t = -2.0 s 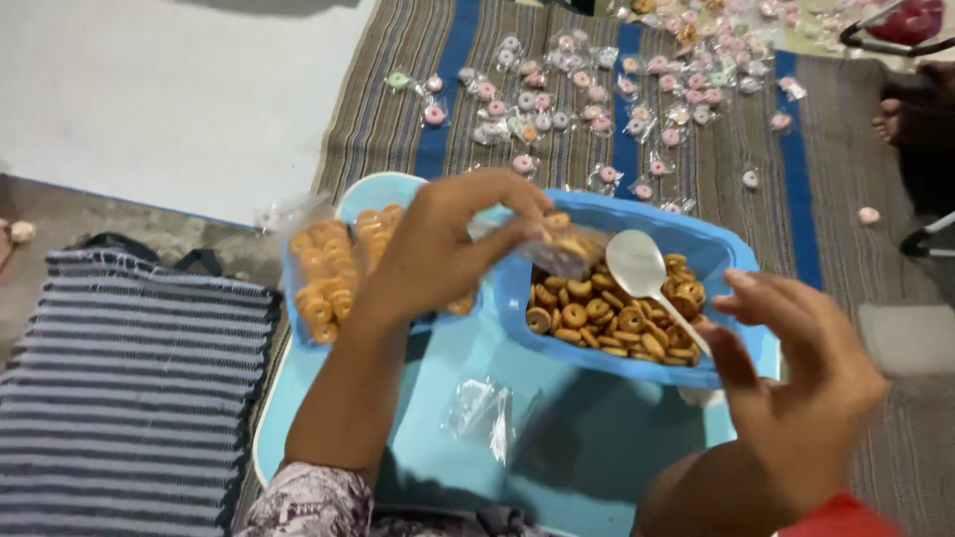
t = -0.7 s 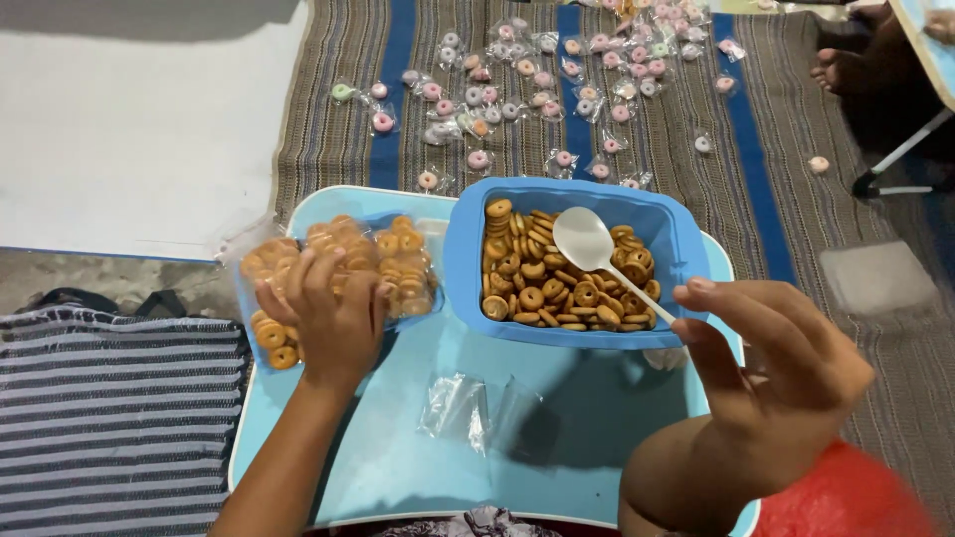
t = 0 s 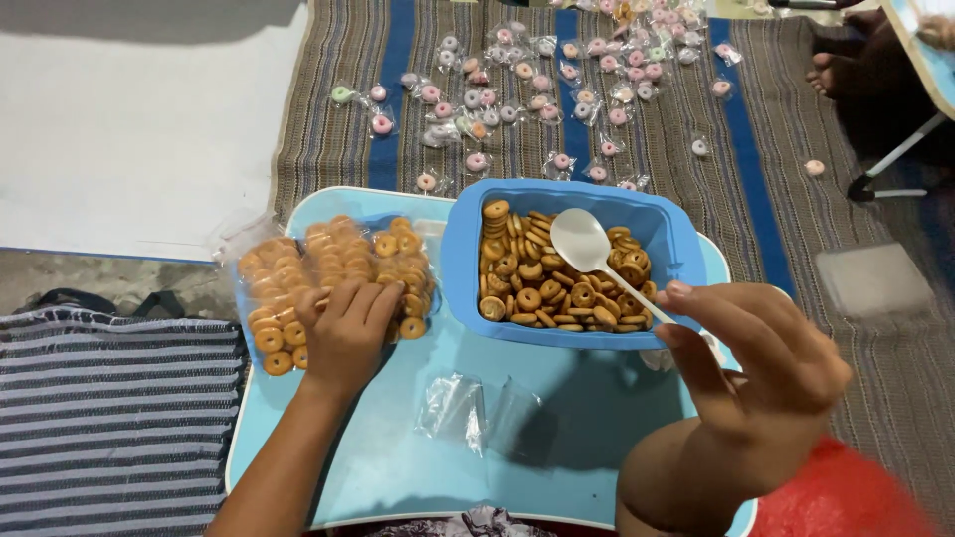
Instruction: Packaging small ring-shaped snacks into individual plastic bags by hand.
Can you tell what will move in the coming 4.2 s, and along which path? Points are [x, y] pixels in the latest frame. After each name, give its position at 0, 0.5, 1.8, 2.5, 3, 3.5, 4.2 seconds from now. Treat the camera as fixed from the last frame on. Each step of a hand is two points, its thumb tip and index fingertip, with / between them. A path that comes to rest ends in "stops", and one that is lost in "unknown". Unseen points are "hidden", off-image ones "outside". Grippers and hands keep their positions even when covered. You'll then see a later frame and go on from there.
left hand: [382, 291]/[395, 290] [412, 341]/[400, 315] [384, 323]/[391, 322] [366, 344]/[383, 328] [406, 356]/[406, 350] [475, 416]/[474, 384] [446, 398]/[457, 381]
right hand: [663, 318]/[678, 303] [678, 321]/[698, 303] [671, 320]/[691, 301] [670, 323]/[691, 303] [668, 322]/[687, 300] [631, 338]/[635, 265] [468, 448]/[466, 431]

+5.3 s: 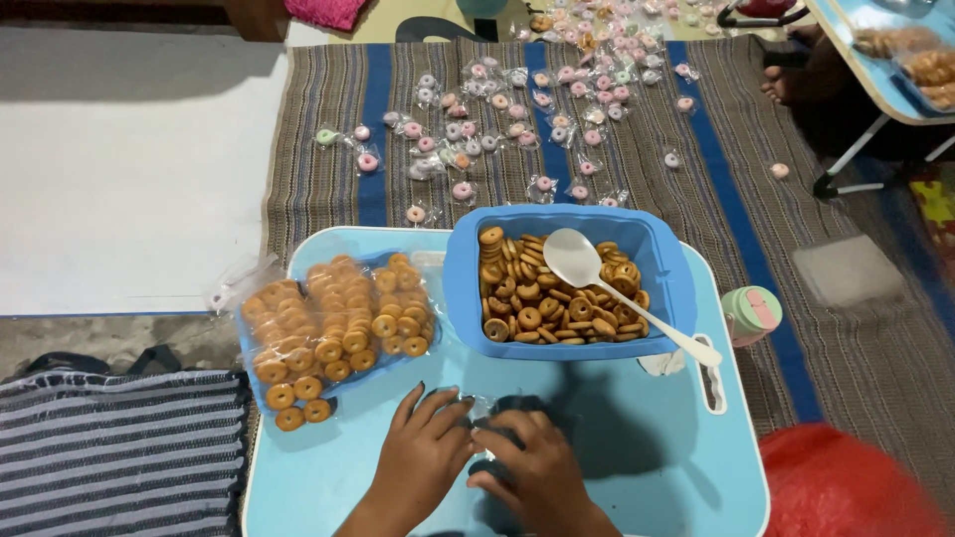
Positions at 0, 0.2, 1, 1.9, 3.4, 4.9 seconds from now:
small clear plastic bag: [480, 422] [486, 421] [483, 434] [485, 421] [494, 437] [503, 433]
stack of empty clear plastic bags: [480, 430] [486, 426] [483, 441] [482, 430] [485, 465] [490, 446]
left hand: [479, 440]/[469, 436] [489, 450]/[474, 433] [460, 450]/[485, 426] [460, 436]/[456, 412] [482, 445]/[481, 395] [484, 430]/[474, 418]
right hand: [470, 471]/[480, 433] [492, 447]/[482, 431] [507, 443]/[498, 437] [499, 443]/[499, 439] [521, 445]/[513, 434] [541, 446]/[533, 442]

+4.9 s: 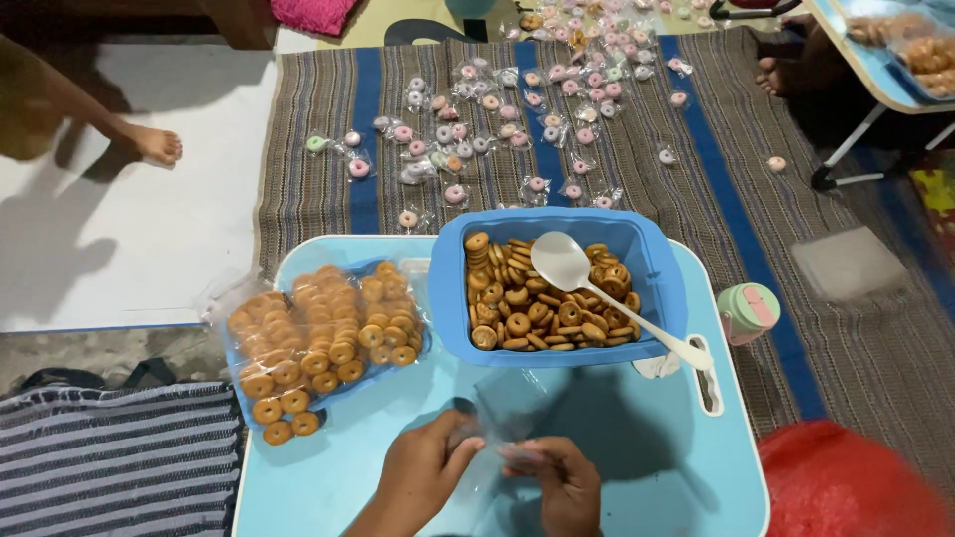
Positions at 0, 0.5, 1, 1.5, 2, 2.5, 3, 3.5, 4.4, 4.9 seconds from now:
small clear plastic bag: [500, 440] [600, 423] [603, 430] [613, 389] [575, 270] [573, 263] [546, 242] [540, 255] [543, 230] [504, 210]
stack of empty clear plastic bags: [486, 453] [485, 459] [525, 446] stops
left hand: [480, 438]/[470, 425] [488, 446]/[469, 456] [481, 430]/[475, 395] [609, 418]/[624, 359] [548, 263]/[552, 284] [551, 253]/[561, 264] [487, 224]/[548, 221] [529, 243]/[543, 256] [510, 223]/[526, 223] [489, 212]/[506, 211]
right hand: [538, 452]/[531, 448] [676, 425]/[657, 423] [657, 434]/[651, 424] [644, 385]/[654, 360] [598, 334]/[619, 269] [593, 253]/[583, 215] [552, 282]/[543, 284] [560, 278]/[553, 250] [586, 257]/[593, 222] [517, 289]/[520, 288]

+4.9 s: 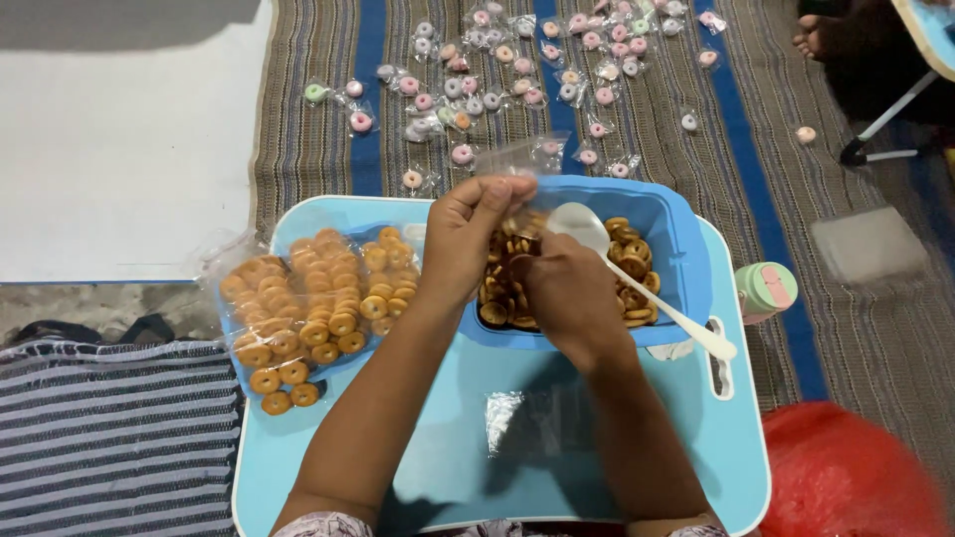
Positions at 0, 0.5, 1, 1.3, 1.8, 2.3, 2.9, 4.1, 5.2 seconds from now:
small clear plastic bag: [522, 179] [534, 180] [575, 222] [573, 224] [583, 224] [527, 198] [526, 197] [564, 232] [521, 200]
golden ring snack: hidden hidden [601, 219] [584, 231] [550, 221] [519, 211] [521, 212] hidden [495, 210]
golden ring snack: hidden hidden hidden hidden hidden hidden hidden [571, 229] [531, 225]
left hand: [506, 180]/[525, 180] [522, 189]/[534, 188] [567, 230]/[571, 227] [570, 234]/[583, 227] [562, 227]/[578, 225] [504, 183]/[525, 178] [504, 179]/[521, 176] [569, 247]/[582, 236] [522, 195]/[521, 190]
right hand: [530, 265]/[532, 264] [520, 267]/[521, 265] [620, 224]/[614, 215] [608, 232]/[601, 225] [583, 256]/[576, 237] [581, 255]/[580, 238] [529, 270]/[538, 260] [582, 235]/[585, 221] [560, 289]/[552, 277]

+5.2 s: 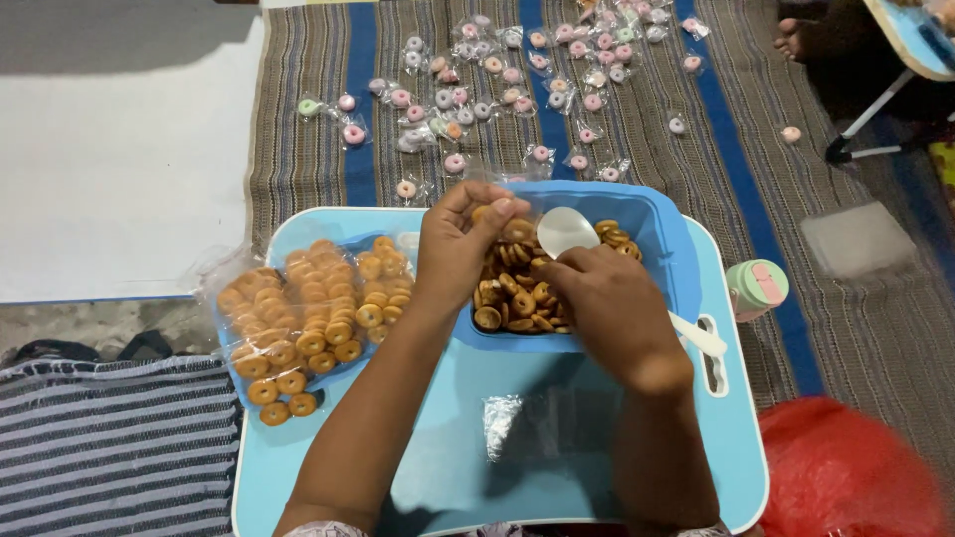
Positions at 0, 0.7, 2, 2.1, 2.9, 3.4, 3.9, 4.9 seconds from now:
small clear plastic bag: [507, 206] [499, 192] [553, 231] [555, 231] [498, 186] [519, 199] [527, 207] [548, 229]
golden ring snack: hidden hidden hidden hidden [505, 190] [528, 202] [538, 210] [534, 232]
left hand: [508, 200]/[507, 196] [484, 189]/[492, 178] [536, 227]/[562, 200] [540, 227]/[565, 201] [505, 206]/[489, 169] [520, 217]/[507, 177] [533, 227]/[519, 179] [553, 253]/[558, 212]
right hand: [549, 291]/[541, 280] [538, 300]/[535, 297] [568, 238]/[567, 229] [560, 243]/[567, 232] [553, 283]/[539, 270] [523, 280]/[529, 285] [531, 286]/[537, 283] [579, 233]/[573, 222]

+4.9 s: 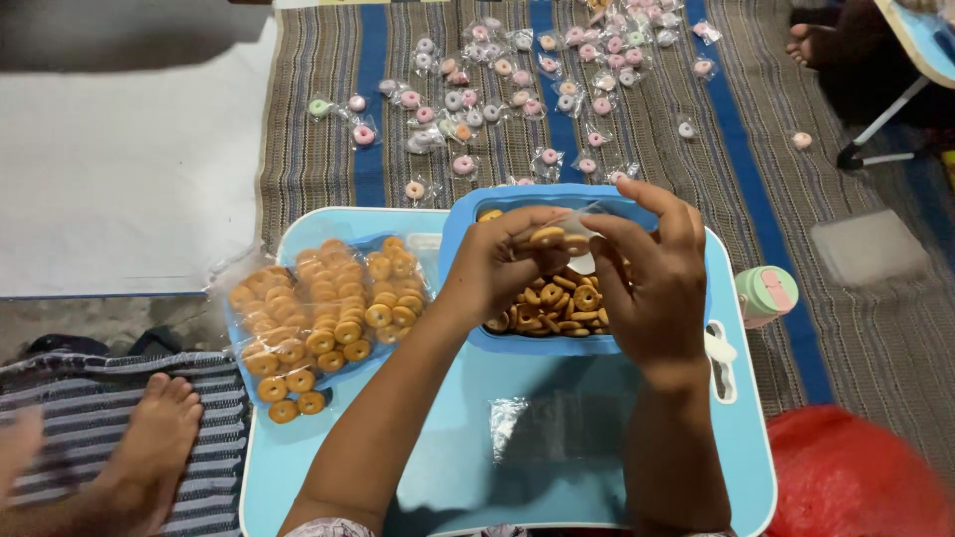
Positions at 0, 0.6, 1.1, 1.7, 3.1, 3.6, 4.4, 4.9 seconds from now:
small clear plastic bag: [561, 233] [565, 237] [558, 241] [560, 239] [556, 232] [557, 238] [560, 250] [564, 254]
golden ring snack: [576, 242] [563, 244] [553, 245] [554, 245] [565, 234] [565, 242] [558, 258] [551, 257]
left hand: [565, 257]/[571, 216] [550, 260]/[579, 230] [565, 262]/[581, 239] [569, 253]/[579, 238] [552, 227]/[562, 211] [558, 232]/[568, 225] [557, 243]/[565, 243] [576, 264]/[587, 254]
right hand: [593, 238]/[587, 226] [562, 250]/[570, 243] [570, 243]/[583, 246] [572, 241]/[583, 246] [608, 284]/[597, 278] [612, 288]/[597, 272] [594, 285]/[600, 238] [588, 273]/[593, 230]

